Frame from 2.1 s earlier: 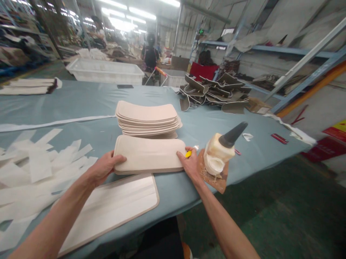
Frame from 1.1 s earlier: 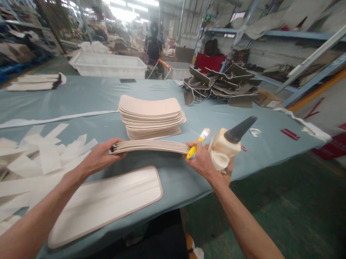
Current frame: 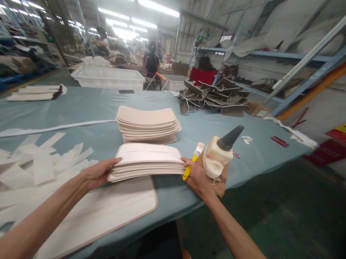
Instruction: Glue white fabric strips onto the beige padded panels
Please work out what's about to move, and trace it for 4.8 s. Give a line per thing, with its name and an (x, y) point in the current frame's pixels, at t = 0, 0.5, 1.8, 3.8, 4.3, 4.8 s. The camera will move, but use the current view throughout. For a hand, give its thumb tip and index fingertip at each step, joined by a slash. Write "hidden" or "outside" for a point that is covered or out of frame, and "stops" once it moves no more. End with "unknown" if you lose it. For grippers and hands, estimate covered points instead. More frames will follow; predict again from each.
yellow-handled glue brush: (192, 163) (198, 163) (169, 148) (173, 148) (185, 152) (188, 154)
left hand: (124, 162)/(124, 163) (127, 163)/(126, 161) (136, 150)/(123, 157) (133, 152)/(125, 157) (132, 149)/(128, 155) unknown
right hand: (186, 173)/(183, 165) (186, 170)/(189, 162) (165, 153)/(163, 153) (165, 153)/(167, 151) (176, 151)/(179, 151) (179, 151)/(183, 151)

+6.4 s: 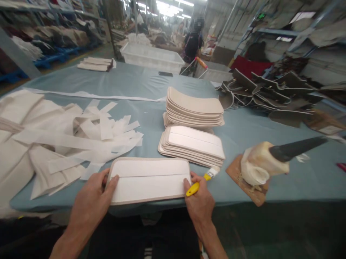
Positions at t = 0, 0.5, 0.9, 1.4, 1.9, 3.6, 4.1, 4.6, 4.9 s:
yellow-handled glue brush: (201, 183) (202, 181) (206, 170) (209, 166) stops
stack of beige panels with white padding: (192, 146) (192, 146) (192, 146) (192, 146) (195, 141) hidden (196, 139) stops
right hand: (187, 179)/(192, 180) (190, 177)/(193, 177) (198, 168)/(198, 170) (200, 166)/(200, 169) stops

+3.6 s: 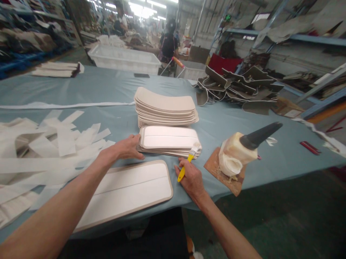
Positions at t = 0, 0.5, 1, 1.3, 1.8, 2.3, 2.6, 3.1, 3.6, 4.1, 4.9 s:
yellow-handled glue brush: (187, 163) (188, 164) (188, 163) (188, 164) (188, 164) (189, 165) (189, 164) (186, 176) (179, 182) stops
right hand: (177, 167)/(179, 168) (178, 166)/(180, 168) (178, 166)/(179, 168) (178, 167)/(180, 169) (177, 167)/(179, 168) (177, 168)/(181, 170) (176, 169)/(181, 170) (173, 181)/(180, 179) (163, 201)/(172, 190) (168, 199)/(171, 187) (167, 197)/(170, 189)

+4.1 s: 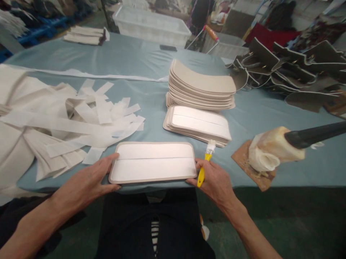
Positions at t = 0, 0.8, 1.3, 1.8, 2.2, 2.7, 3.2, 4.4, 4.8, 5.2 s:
yellow-handled glue brush: (205, 164) (205, 165) (205, 165) (208, 166) (223, 180) (151, 152) (131, 154) (211, 150) (174, 151) (126, 151)
left hand: (116, 181)/(116, 157) (111, 176)/(115, 161) unknown
right hand: (191, 177)/(197, 167) (191, 175)/(196, 169) (191, 175)/(196, 170) (193, 175)/(199, 173) (216, 176)/(203, 172) (149, 143)/(146, 152) (129, 147)/(129, 154) (207, 144)/(206, 152) (168, 146)/(170, 153) (120, 144)/(122, 153)

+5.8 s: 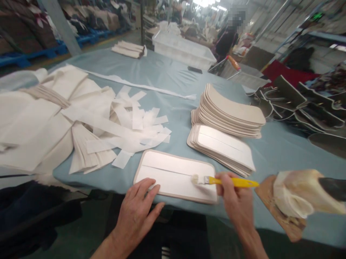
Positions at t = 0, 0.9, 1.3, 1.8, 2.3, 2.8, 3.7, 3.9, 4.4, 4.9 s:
yellow-handled glue brush: (224, 181) (224, 203) (214, 179) (177, 151) (181, 158) (175, 169) (167, 158) stops
white fabric strip: hidden (136, 141) (124, 127) (170, 191) (158, 163) (162, 187) (167, 186) (167, 186) (171, 184) (173, 181)
left hand: (158, 198)/(159, 188) (141, 147)/(140, 145) (137, 125)/(132, 132) (174, 176)/(172, 180) (189, 196)/(187, 194) (159, 179)/(162, 189) (143, 193)/(146, 186) (142, 191)/(144, 186) (131, 180)/(135, 174) (146, 166)/(148, 164)
right hand: (221, 172)/(216, 181) (218, 206)/(205, 218) (200, 176)/(197, 188) (158, 153)/(165, 153) (170, 165)/(173, 164) (162, 178)/(167, 176) (157, 166)/(161, 164) (158, 166)/(161, 163) (158, 166)/(159, 162) (158, 165)/(158, 161)

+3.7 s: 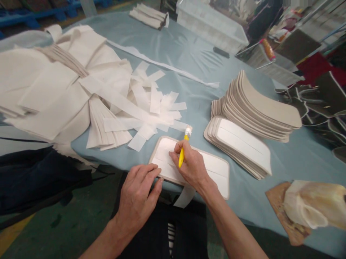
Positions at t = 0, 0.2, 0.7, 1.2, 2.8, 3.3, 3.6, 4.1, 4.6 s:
yellow-handled glue brush: (184, 147) (184, 146) (183, 145) (183, 145) (240, 167) (249, 171) (274, 183) (230, 174) (229, 173)
white fabric strip: (183, 175) (182, 175) (185, 173) (187, 170) (192, 165) (189, 162) (190, 162) stops
left hand: (158, 178)/(162, 172) (157, 176)/(160, 171) (148, 163)/(151, 158) (162, 152)/(162, 150) (166, 153)/(160, 145) unknown
right hand: (173, 153)/(176, 152) (173, 153)/(176, 151) (173, 153)/(175, 150) (173, 153)/(173, 149) (226, 167)/(227, 169) (233, 170)/(235, 172) (254, 178)/(252, 179) (222, 176)/(216, 177) (221, 176)/(216, 177)

